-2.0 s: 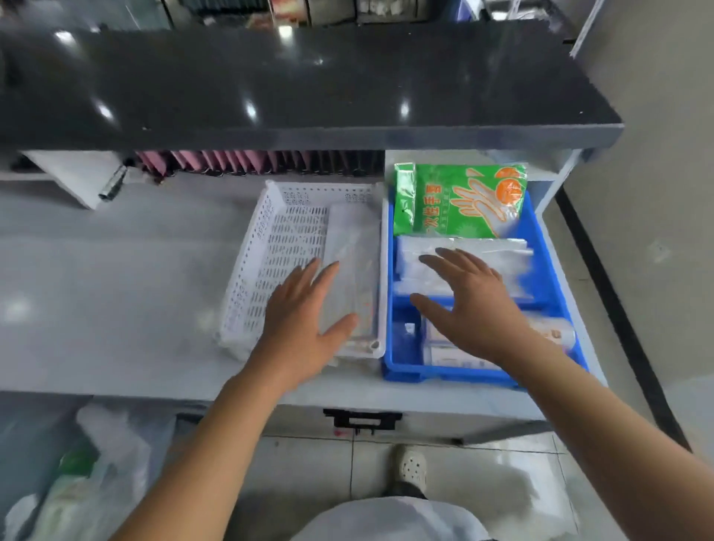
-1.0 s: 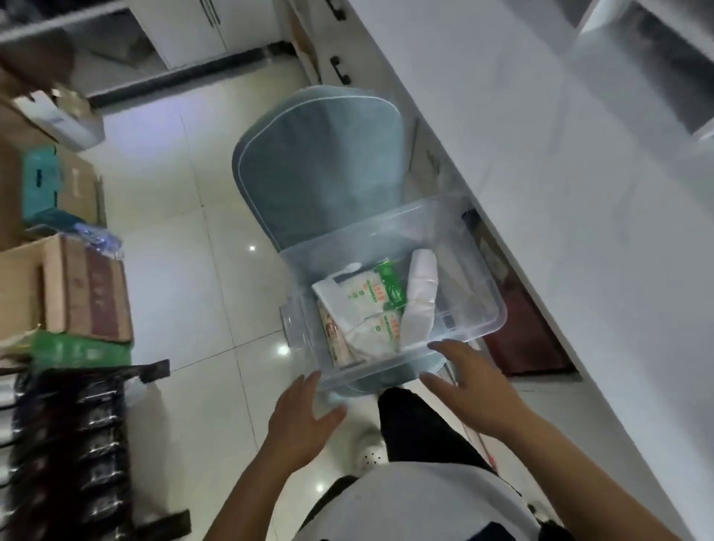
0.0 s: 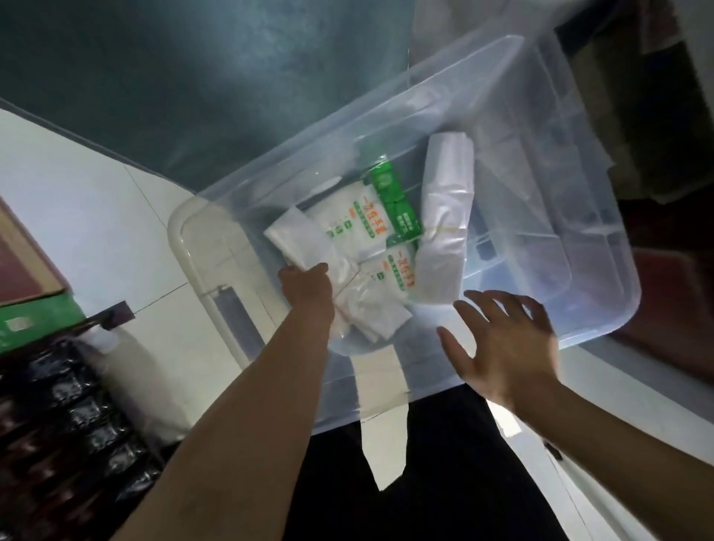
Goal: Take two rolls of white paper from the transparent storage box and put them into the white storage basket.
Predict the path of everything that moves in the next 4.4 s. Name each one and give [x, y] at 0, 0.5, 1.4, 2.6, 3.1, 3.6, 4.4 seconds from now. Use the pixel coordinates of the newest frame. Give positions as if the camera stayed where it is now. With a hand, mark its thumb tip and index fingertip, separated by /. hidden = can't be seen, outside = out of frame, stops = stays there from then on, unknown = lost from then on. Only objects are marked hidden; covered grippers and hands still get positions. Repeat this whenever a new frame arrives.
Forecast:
white bag roll with rubber band: [338, 274] [348, 268] [288, 281] [145, 334] [1, 436] hidden hidden
white bag roll with rubber band: [444, 219] [444, 219] [444, 219] [461, 242] hidden hidden hidden
left hand: [328, 267]/[302, 269] [329, 257]/[309, 246] [313, 332]/[282, 265] [154, 342]/[124, 281] [65, 441]/[68, 299] unknown
right hand: [448, 329]/[464, 311] [441, 318]/[453, 296] [381, 286]/[378, 266] [452, 249]/[467, 231] unknown

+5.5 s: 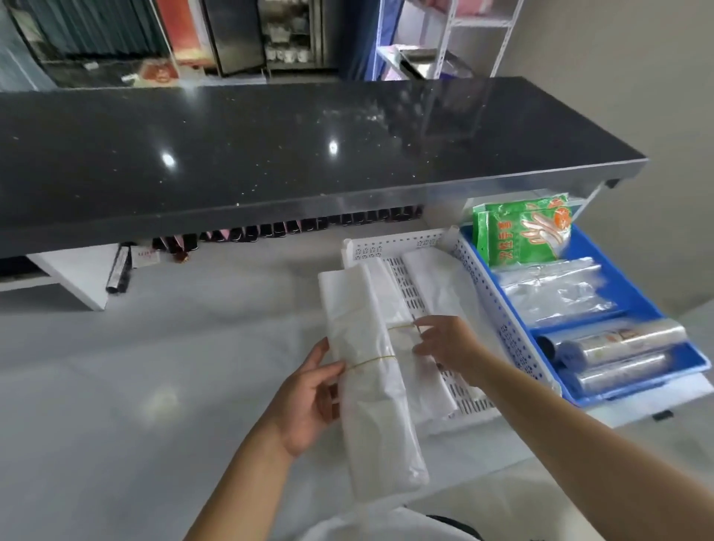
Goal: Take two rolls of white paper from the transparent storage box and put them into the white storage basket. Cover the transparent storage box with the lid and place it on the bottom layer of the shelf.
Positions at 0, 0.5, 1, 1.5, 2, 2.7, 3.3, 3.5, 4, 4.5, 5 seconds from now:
white bag roll with rubber band: [371, 378] [382, 378] [439, 339] [422, 324] [400, 337] [400, 333] [406, 339] stops
white bag roll with rubber band: [409, 338] [423, 371] hidden hidden hidden hidden hidden hidden hidden hidden hidden
left hand: [350, 368]/[353, 337] [365, 364]/[371, 334] [413, 321]/[412, 293] [377, 350]/[376, 321] [384, 367]/[376, 320] [382, 366]/[373, 331] outside outside outside outside outside
right hand: [414, 353]/[411, 328] [413, 356]/[412, 327] [444, 336]/[426, 311] [430, 326]/[423, 304] [419, 358]/[414, 318] [404, 379]/[392, 321] outside outside outside outside outside

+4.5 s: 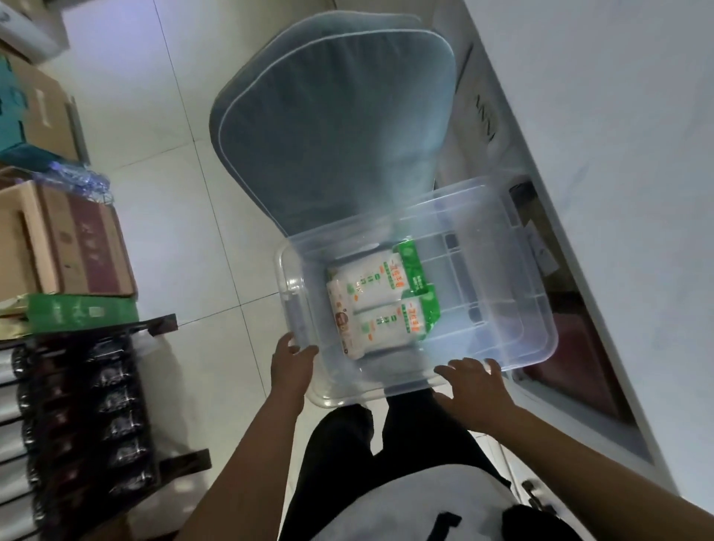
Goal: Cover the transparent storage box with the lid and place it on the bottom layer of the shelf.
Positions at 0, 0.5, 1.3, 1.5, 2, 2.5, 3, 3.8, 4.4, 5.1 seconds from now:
transparent storage box: [413, 292] [409, 296] [376, 323] [376, 323] [355, 348] [367, 483] outside outside outside outside
left hand: [317, 348]/[294, 332] [297, 331]/[283, 309] [262, 334]/[255, 317] [262, 335]/[256, 319] [235, 314]/[242, 303] [326, 370]/[323, 362] outside outside outside outside
right hand: [432, 389]/[433, 366] [437, 397]/[433, 369] [502, 291]/[487, 308] [512, 287]/[486, 309] [487, 369]/[463, 386] outside outside outside unknown

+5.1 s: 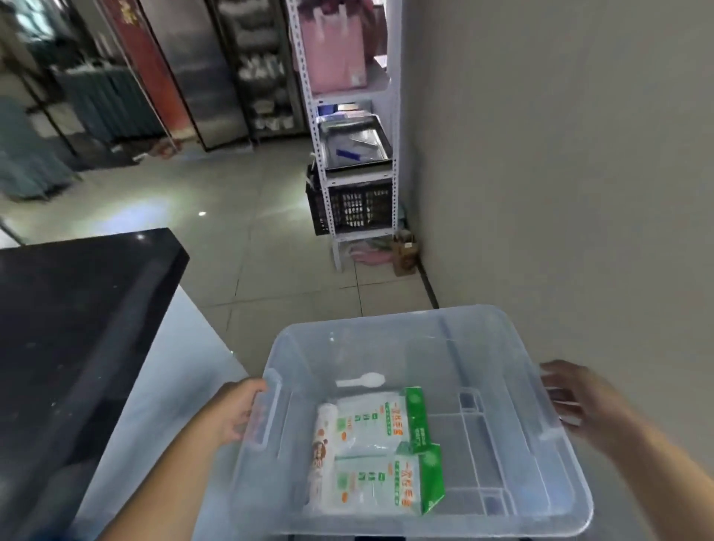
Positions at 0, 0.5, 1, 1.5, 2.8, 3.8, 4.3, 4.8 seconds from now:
transparent storage box: [407, 424] [373, 267] [295, 212] [233, 183] [276, 140] [297, 195] [299, 196] [307, 195]
left hand: [269, 392]/[269, 403] [282, 235]/[283, 244] [223, 193]/[225, 196] [169, 174]/[171, 174] [264, 122]/[263, 120] [303, 176]/[303, 178] [319, 174]/[322, 175] [321, 183]/[328, 184]
right hand: [536, 373]/[538, 384] [444, 211]/[444, 215] [337, 162]/[338, 162] [261, 134]/[261, 135] [292, 134]/[290, 137] [298, 199]/[295, 199] [301, 206]/[300, 208] [303, 208]/[297, 206]

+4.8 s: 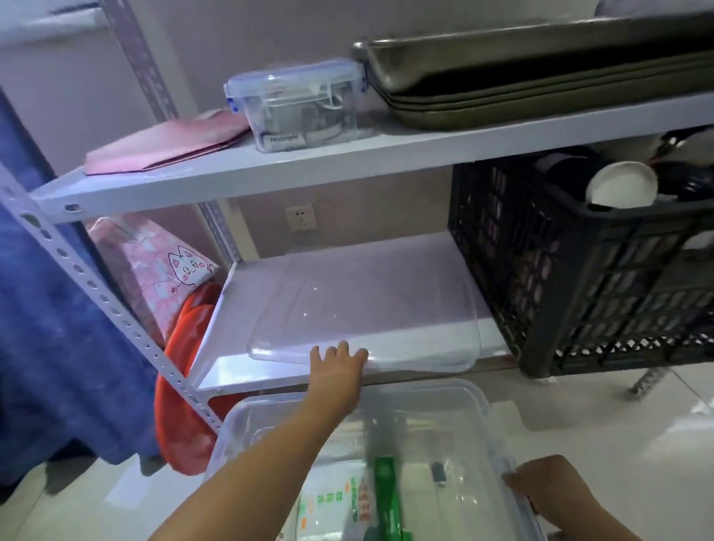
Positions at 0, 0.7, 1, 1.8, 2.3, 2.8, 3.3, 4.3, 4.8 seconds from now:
transparent storage box: [374, 474] outside stops
transparent box lid: [368, 310] [329, 332] [362, 501] [371, 530] [378, 515] [377, 514] [385, 520] [350, 521] [350, 522]
left hand: [342, 382]/[358, 355] [258, 247]/[272, 184] [313, 378]/[328, 342] [222, 466]/[221, 434] [228, 464]/[214, 434] [217, 515]/[210, 496] [217, 507]/[211, 480] outside/[369, 492] outside/[372, 493]
right hand: [501, 481]/[524, 502] [538, 369]/[529, 334] [505, 488]/[521, 467] [346, 520]/[353, 456] [350, 498]/[364, 446] [353, 502]/[367, 446] [353, 501]/[368, 449] [503, 502]/[522, 497] [502, 498]/[521, 498]

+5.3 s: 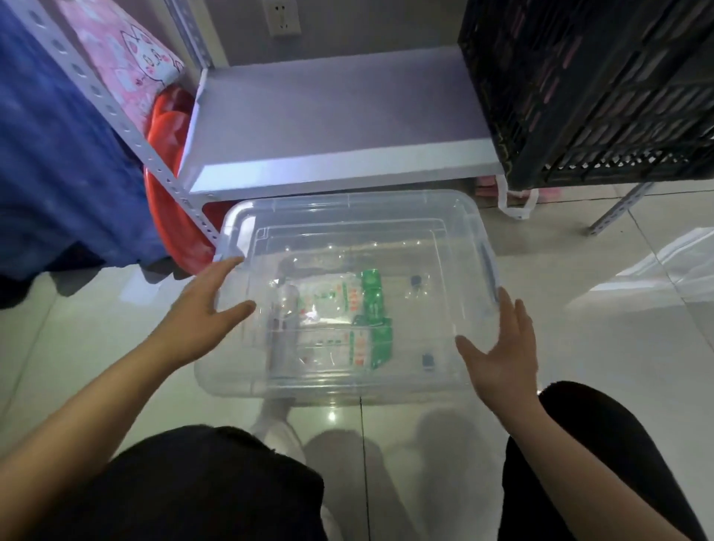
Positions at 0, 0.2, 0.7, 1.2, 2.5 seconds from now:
transparent storage box: [351, 307] [357, 310] [375, 312] [409, 116] [343, 46]
transparent box lid: [351, 290] [356, 289] [365, 255] [377, 77] outside
left hand: [249, 304]/[236, 259] [215, 355]/[207, 337] [186, 335]/[197, 319] [93, 219]/[137, 204] [209, 63]/[210, 52]
right hand: [458, 337]/[503, 293] [466, 354]/[502, 342] [520, 302]/[533, 281] [636, 127]/[672, 81] [467, 55]/[457, 25]

